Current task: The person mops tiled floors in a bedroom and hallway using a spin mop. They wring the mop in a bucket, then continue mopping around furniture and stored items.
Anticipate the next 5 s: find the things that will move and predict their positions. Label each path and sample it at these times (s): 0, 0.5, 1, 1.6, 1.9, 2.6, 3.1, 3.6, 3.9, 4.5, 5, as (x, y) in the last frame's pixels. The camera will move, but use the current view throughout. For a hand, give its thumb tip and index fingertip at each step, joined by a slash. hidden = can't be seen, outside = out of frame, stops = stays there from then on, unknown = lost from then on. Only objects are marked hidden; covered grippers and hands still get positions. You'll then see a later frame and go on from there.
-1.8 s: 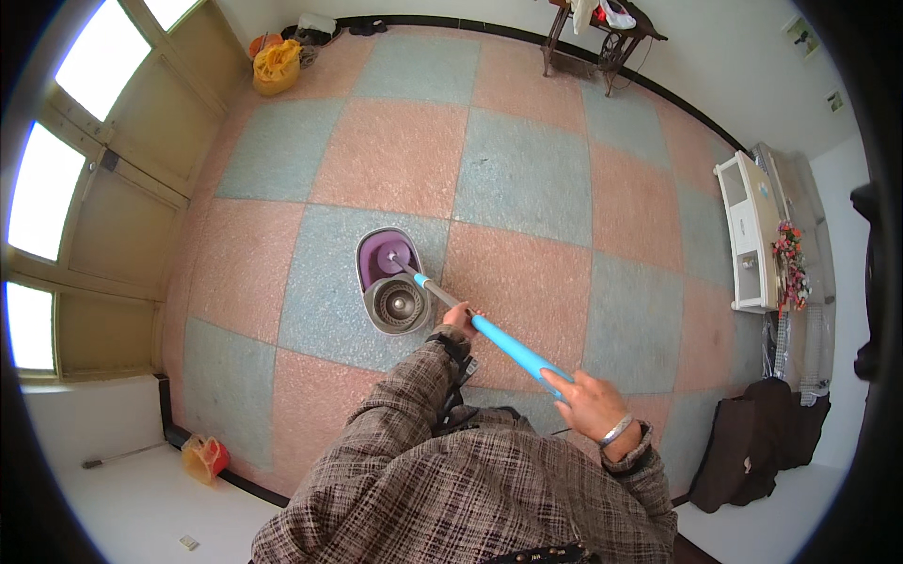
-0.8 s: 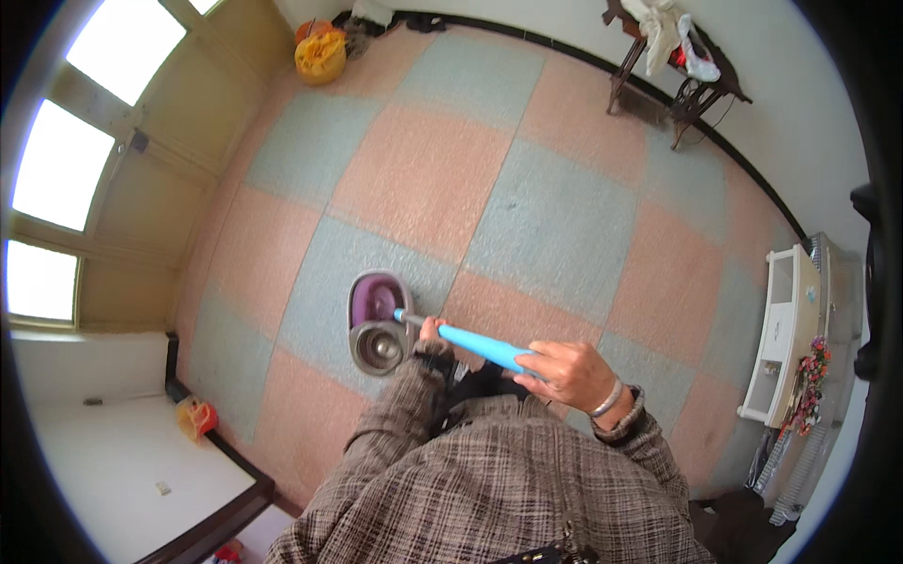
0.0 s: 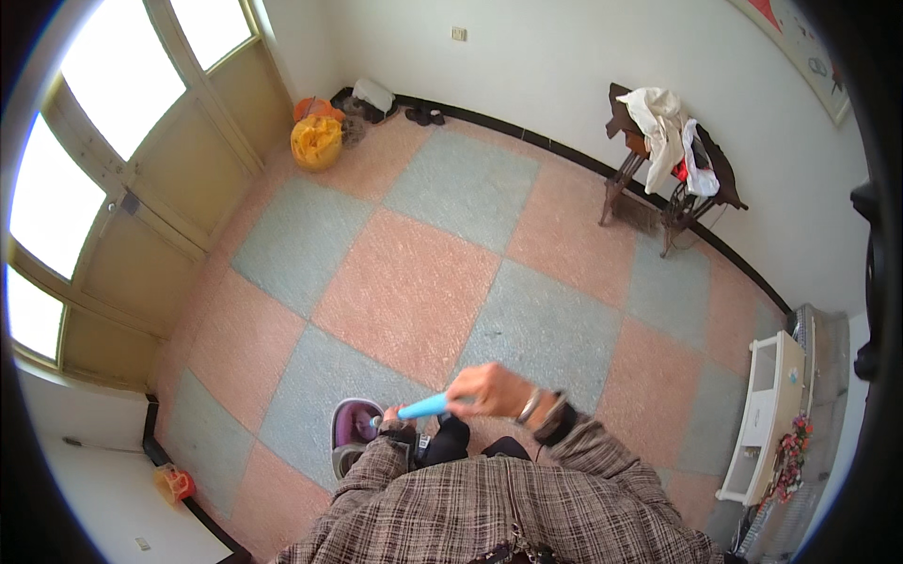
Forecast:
spin mop with blue handle and purple head: (404, 413) (406, 396) (409, 390) (380, 386) (357, 405) (313, 379) (298, 357) (291, 348) (304, 369) (291, 353) (272, 357)
left hand: (401, 401)/(401, 401) (390, 396)/(391, 395) (390, 396)/(391, 396) (379, 386)/(381, 386) (373, 389)/(376, 392) (331, 365)/(335, 362) (320, 357)/(325, 356) (314, 353)/(319, 354) (323, 373)/(329, 372) (315, 364)/(317, 359) (287, 373)/(294, 363)
right hand: (456, 406)/(459, 396) (456, 359)/(453, 353) (465, 349)/(456, 341) (423, 341)/(411, 333) (376, 373)/(362, 364) (265, 288)/(270, 277) (247, 257)/(255, 254) (236, 247)/(245, 245) (255, 292)/(261, 288) (202, 177)/(217, 177) (177, 76)/(197, 82)

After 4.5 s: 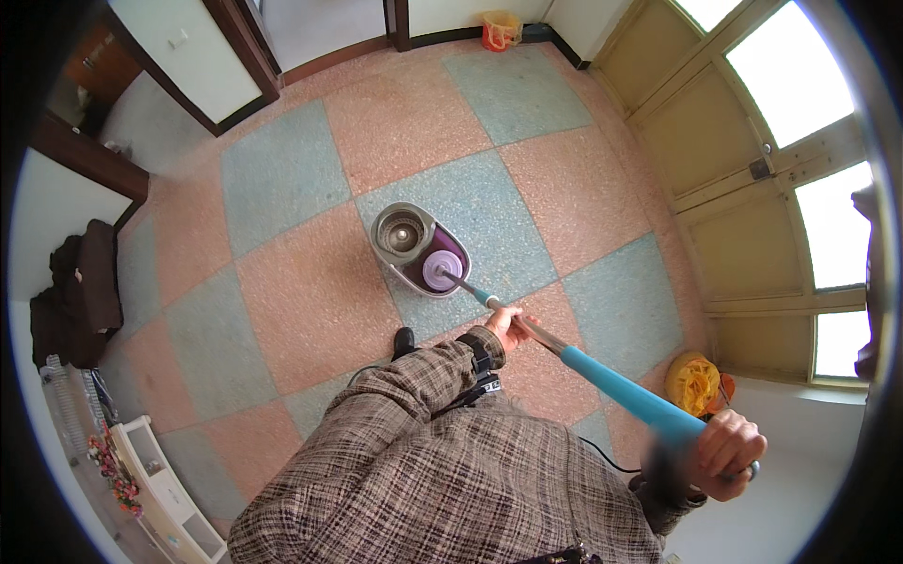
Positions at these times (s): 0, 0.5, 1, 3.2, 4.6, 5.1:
spin mop with blue handle and purple head: (547, 340) (560, 347) (512, 305) (336, 180) (313, 163) (258, 140)
left hand: (521, 309)/(524, 313) (534, 304)/(538, 318) (494, 269)/(497, 283) (238, 388)/(245, 389) (275, 426)/(279, 422) (256, 427)/(262, 426)

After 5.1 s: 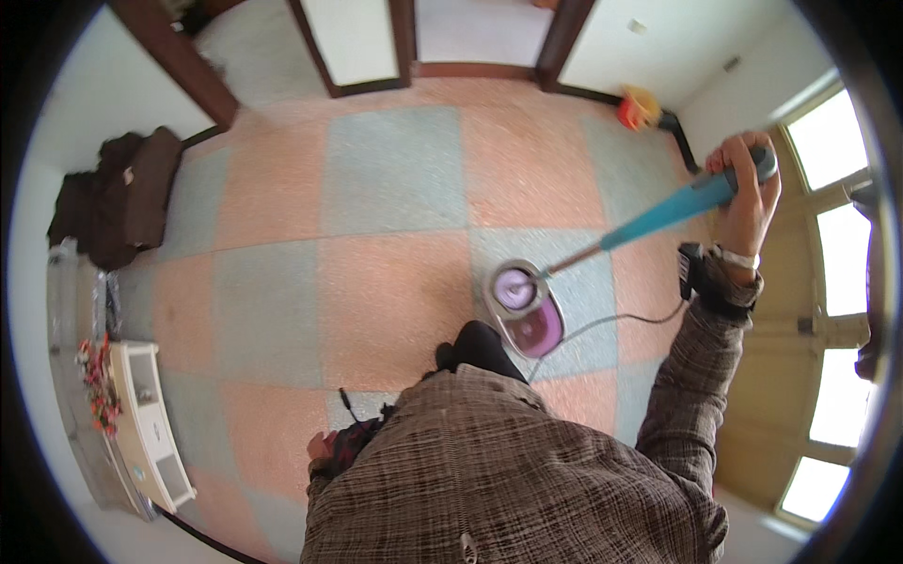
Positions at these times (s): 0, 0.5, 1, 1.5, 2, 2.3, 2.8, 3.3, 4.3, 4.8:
spin mop with blue handle and purple head: (584, 254) (612, 218) (611, 190) (610, 182) (600, 233) (664, 242) (634, 261) (580, 267) (547, 181) (341, 55)
left hand: (317, 432)/(322, 431) (310, 425)/(313, 425) (327, 390)/(329, 395) (329, 395)/(332, 398) (325, 296)/(320, 285) (595, 258)/(596, 225) (609, 299)/(608, 268) (386, 234)/(385, 220) (204, 256)/(206, 250) (186, 254)/(189, 252)
right hand: (738, 145)/(734, 149) (790, 199)/(780, 206) (769, 223)/(781, 224) (723, 226)/(730, 223) (626, 241)/(635, 245) (706, 251)/(713, 259) (645, 258)/(655, 263) (589, 257)/(599, 259) (700, 21)/(709, 31) outside

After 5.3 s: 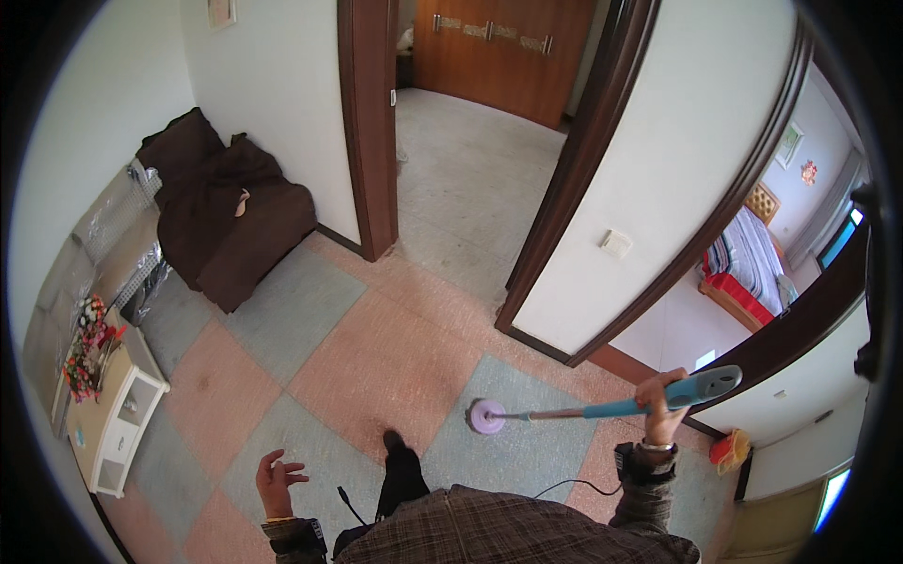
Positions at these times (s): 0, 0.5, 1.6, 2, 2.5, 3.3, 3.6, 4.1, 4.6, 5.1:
spin mop with blue handle and purple head: (564, 413) (497, 260) (493, 125) (507, 123) (526, 118) (539, 103) (551, 102) (569, 115) (569, 125) (563, 117)
left hand: (277, 459)/(283, 452) (269, 264)/(276, 264) (401, 122)/(404, 124) (427, 109)/(432, 112) (443, 96)/(445, 97) (468, 84)/(470, 86) (477, 81)/(480, 82) (490, 79)/(492, 80) (501, 79)/(504, 81) (512, 80)/(514, 83)
right hand: (653, 380)/(663, 382) (567, 243)/(576, 245) (531, 108)/(536, 108) (545, 108)/(547, 108) (557, 104)/(559, 106) (567, 86)/(570, 91) (578, 86)/(581, 89) (592, 104)/(594, 106) (587, 120)/(593, 124) (574, 111)/(578, 115)

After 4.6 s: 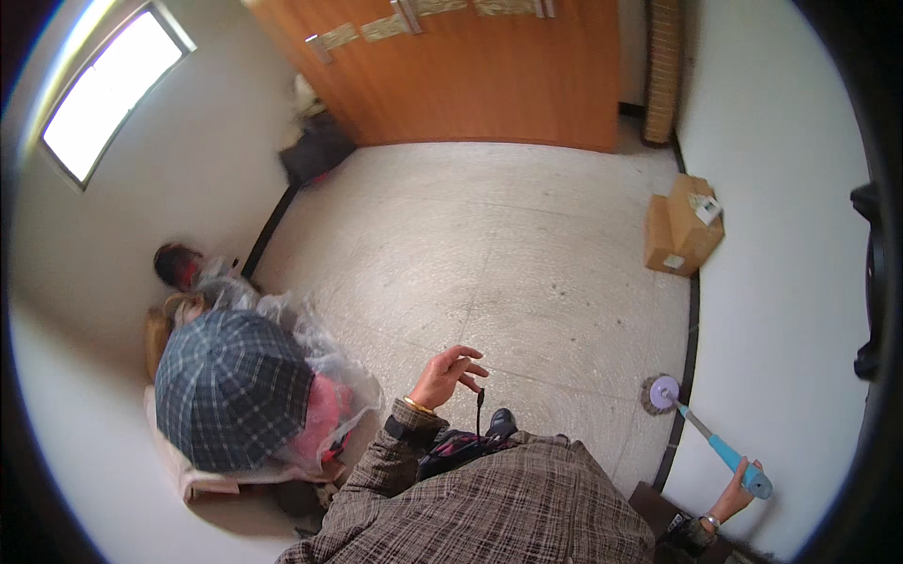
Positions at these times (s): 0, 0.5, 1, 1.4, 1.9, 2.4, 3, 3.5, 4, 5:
spin mop with blue handle and purple head: (701, 429) (687, 460) (658, 496) (642, 496) (677, 450) (716, 346) (705, 326) (676, 320) (682, 405) (621, 490)
left hand: (469, 361)/(480, 356) (512, 345)/(523, 344) (524, 351)/(536, 350) (519, 349)/(530, 349) (510, 347)/(521, 345) (489, 347)/(499, 344) (477, 351)/(487, 347) (474, 353)/(482, 350) (514, 345)/(524, 343) (496, 355)/(507, 354)
right hand: (748, 461)/(756, 461) (700, 555)/(709, 548) outside outside (625, 560)/(648, 548) (716, 434)/(726, 413) (711, 409)/(722, 388) (695, 412)/(702, 386) (685, 527)/(701, 493) outside

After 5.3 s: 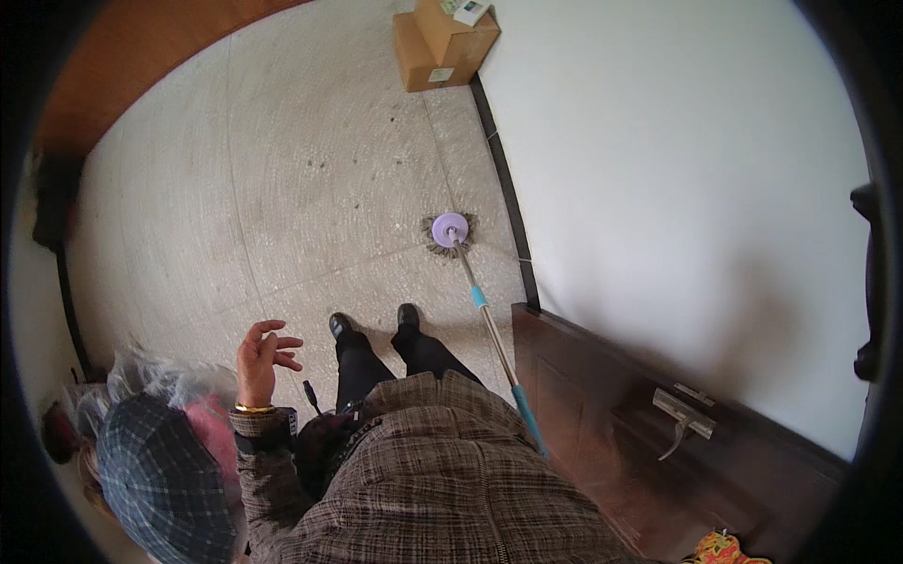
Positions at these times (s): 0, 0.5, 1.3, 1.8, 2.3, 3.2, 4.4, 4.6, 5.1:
spin mop with blue handle and purple head: (502, 355) (505, 355) (495, 347) (509, 354) (522, 355) (487, 210) (402, 73) (386, 36) (359, 42)
left hand: (271, 335)/(282, 324) (276, 334)/(288, 326) (494, 382)/(487, 381) (523, 391)/(511, 399) (539, 397)/(528, 402) (339, 191)/(349, 184) (172, 156)/(182, 155) (159, 135)/(169, 133) (136, 70)/(144, 68)
right hand: (546, 475)/(558, 444) (548, 483)/(560, 450) (528, 488)/(548, 452) (549, 497)/(547, 468) (564, 494)/(580, 464) (520, 337)/(530, 303) (456, 173)/(458, 139) (421, 118)/(428, 93) (360, 128)/(378, 96)

